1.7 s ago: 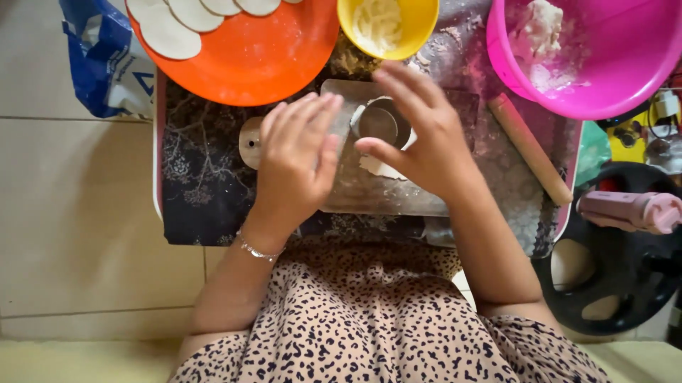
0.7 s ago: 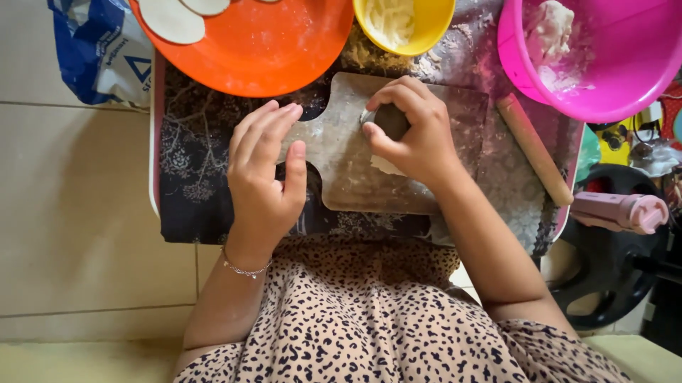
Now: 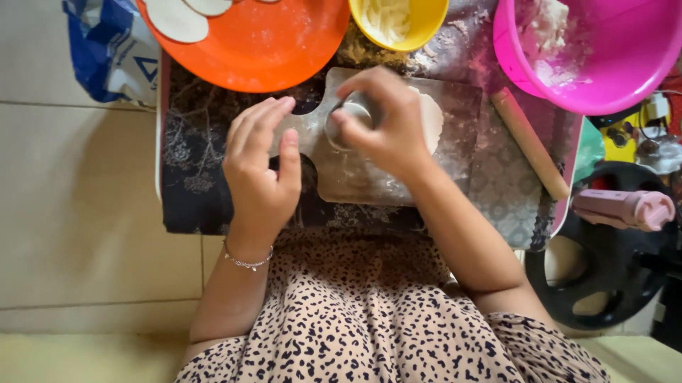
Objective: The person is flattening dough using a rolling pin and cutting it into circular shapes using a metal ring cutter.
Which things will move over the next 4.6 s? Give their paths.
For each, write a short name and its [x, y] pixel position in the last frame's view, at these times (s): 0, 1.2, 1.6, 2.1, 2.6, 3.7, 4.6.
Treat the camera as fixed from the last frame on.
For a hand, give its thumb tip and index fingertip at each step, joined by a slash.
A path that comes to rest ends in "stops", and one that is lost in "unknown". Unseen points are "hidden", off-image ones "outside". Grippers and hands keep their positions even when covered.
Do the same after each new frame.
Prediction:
metal ring cutter: [353, 119] [435, 146] [430, 145] [428, 143] [428, 144] [497, 126] [490, 130]
round dough disc: [343, 130] [360, 119] stops
left hand: [292, 131]/[295, 101] [409, 177]/[404, 114] [406, 176]/[396, 120] [401, 178]/[388, 126] [401, 180]/[385, 129] [384, 137]/[383, 117] [366, 93]/[367, 84]
right hand: [340, 113]/[343, 93] [443, 183]/[444, 102] [437, 173]/[465, 102] [439, 175]/[460, 104] [432, 184]/[448, 113] [470, 152]/[529, 100] [455, 149]/[517, 107]

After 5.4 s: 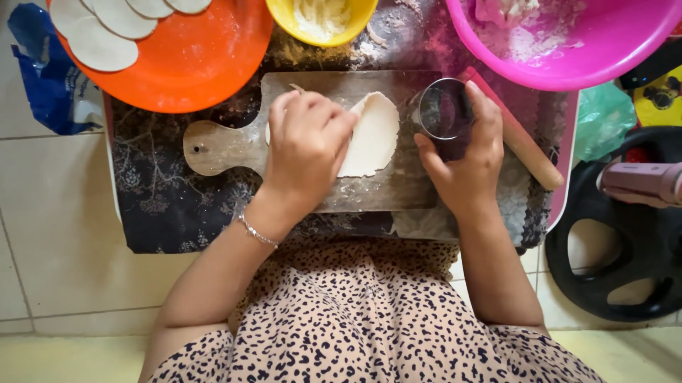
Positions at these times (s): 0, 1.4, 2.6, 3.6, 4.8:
flattened dough sheet: [372, 135] [366, 138] [357, 139] [356, 143] [351, 148]
left hand: [352, 121]/[354, 113] [342, 143]/[348, 132] [332, 133]/[321, 119] [345, 179]/[340, 176] [350, 176]/[354, 170]
right hand: [422, 139]/[470, 87] [389, 150]/[366, 118] [340, 197]/[369, 155] [393, 160]/[394, 145] [372, 171]/[368, 171]

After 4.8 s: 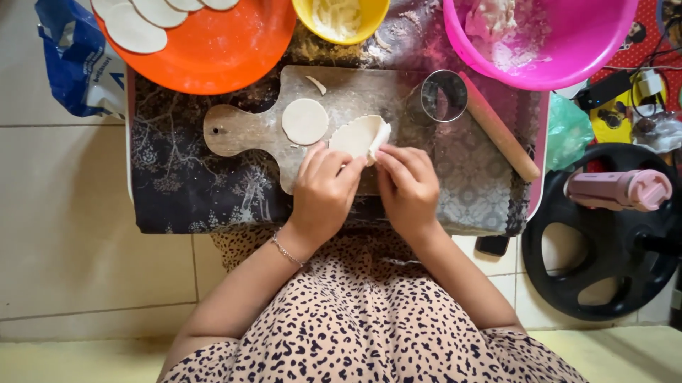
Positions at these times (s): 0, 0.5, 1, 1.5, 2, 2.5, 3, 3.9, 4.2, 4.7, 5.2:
metal ring cutter: [441, 97] [441, 97] [441, 97] [441, 97] [441, 97] [441, 97] [441, 97] [441, 97] [435, 25] [421, 24] [421, 24]
wooden rolling pin: [498, 128] [498, 128] [498, 128] [498, 128] [496, 122] [491, 120] [491, 119] [510, 129] [510, 129] [508, 114] [512, 128]
round dough disc: [305, 121] [305, 121] [305, 121] [305, 121] [312, 116] [310, 122] [218, 48] [178, 18] stops
left hand: [359, 160]/[362, 155] [366, 184]/[367, 161] [370, 189]/[367, 152] [373, 173]/[361, 146] [321, 128]/[294, 98] [299, 104]/[294, 100] [196, 31]/[189, 12] outside [343, 146]/[345, 129] [410, 212]/[396, 137] [379, 178]/[373, 107]
right hand: [380, 155]/[377, 153] [368, 186]/[368, 162] [371, 173]/[361, 145] [500, 141]/[504, 119] [509, 149]/[514, 135] [515, 148]/[516, 134] [514, 147]/[515, 136] [440, 135]/[454, 101] [431, 64]/[434, 50] [508, 117]/[533, 105] [508, 161]/[521, 133]

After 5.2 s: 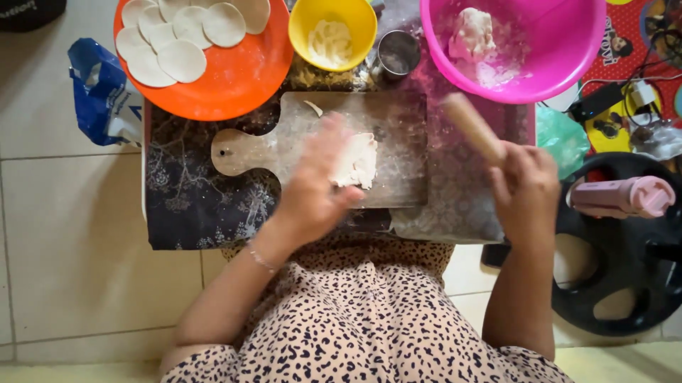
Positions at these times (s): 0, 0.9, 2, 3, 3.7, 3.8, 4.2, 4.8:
wooden rolling pin: [485, 140] [358, 175] [358, 187] [351, 161] [350, 151] [352, 158] [348, 186] [345, 147]
left hand: [359, 189]/[353, 127] [335, 149]/[301, 103] [336, 178]/[302, 136] [328, 130]/[290, 86] [327, 109]/[289, 63] [332, 124]/[294, 77] [332, 164]/[309, 119] [335, 108]/[297, 62]
right hand: [488, 172]/[497, 146] [391, 151]/[409, 112] [393, 177]/[418, 137] [387, 127]/[419, 87] [386, 106]/[422, 69] [384, 122]/[420, 84] [374, 193]/[380, 164] [370, 149]/[395, 101]

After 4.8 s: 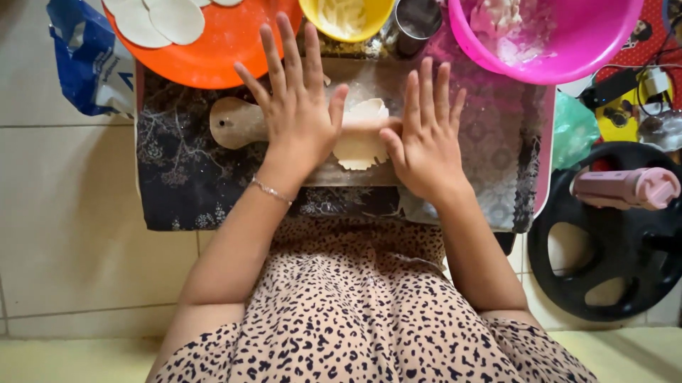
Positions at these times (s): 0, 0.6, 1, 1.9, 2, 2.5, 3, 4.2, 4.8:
wooden rolling pin: [360, 126] [359, 133] [355, 113] [358, 148] [359, 151] [472, 104] [492, 99] stops
flattened dough sheet: [361, 138] [361, 138] [361, 138] [361, 138] [361, 138] [386, 131] [375, 143] [373, 144] [369, 143]
left hand: [348, 82]/[309, 28] [349, 102]/[313, 44] [339, 63]/[303, 12] [349, 133]/[322, 76] [342, 130]/[317, 76] [383, 130]/[368, 95] [377, 120]/[367, 111] [371, 130]/[355, 124] [372, 130]/[346, 133]
right hand: [383, 128]/[413, 76] [384, 139]/[411, 88] [382, 101]/[407, 49] [386, 162]/[398, 126] [388, 163]/[397, 141] [475, 152]/[489, 136] [485, 144]/[500, 131] stops

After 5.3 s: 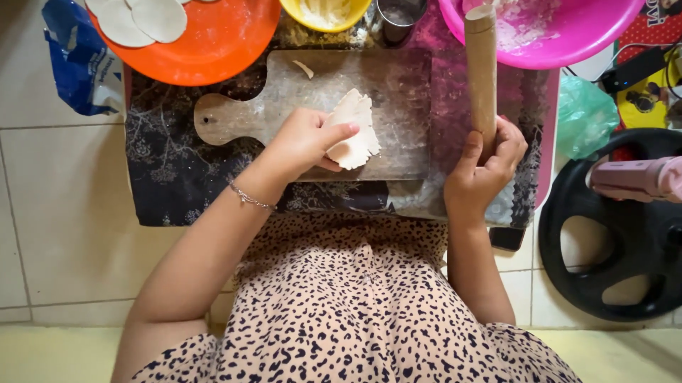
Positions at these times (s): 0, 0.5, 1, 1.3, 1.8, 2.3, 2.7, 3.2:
wooden rolling pin: [482, 82] [483, 85] [483, 83] [480, 83] [484, 87] [477, 90] [346, 121] [337, 129]
flattened dough sheet: [353, 130] [352, 82] [340, 121] [352, 130] [357, 128] [360, 119] [343, 112] [343, 112]
left hand: [352, 128]/[341, 136] [350, 96]/[333, 109] [322, 117]/[335, 107] [340, 121]/[347, 121] [345, 111]/[348, 110] [355, 148]/[347, 105] [275, 105]/[287, 81] [306, 92]/[275, 27]
right hand: [473, 133]/[490, 120] [474, 134]/[491, 121] [476, 132]/[494, 119] [475, 128]/[495, 117] [475, 133]/[497, 120] [467, 136]/[488, 122] [386, 143]/[394, 120] [386, 98]/[397, 70]

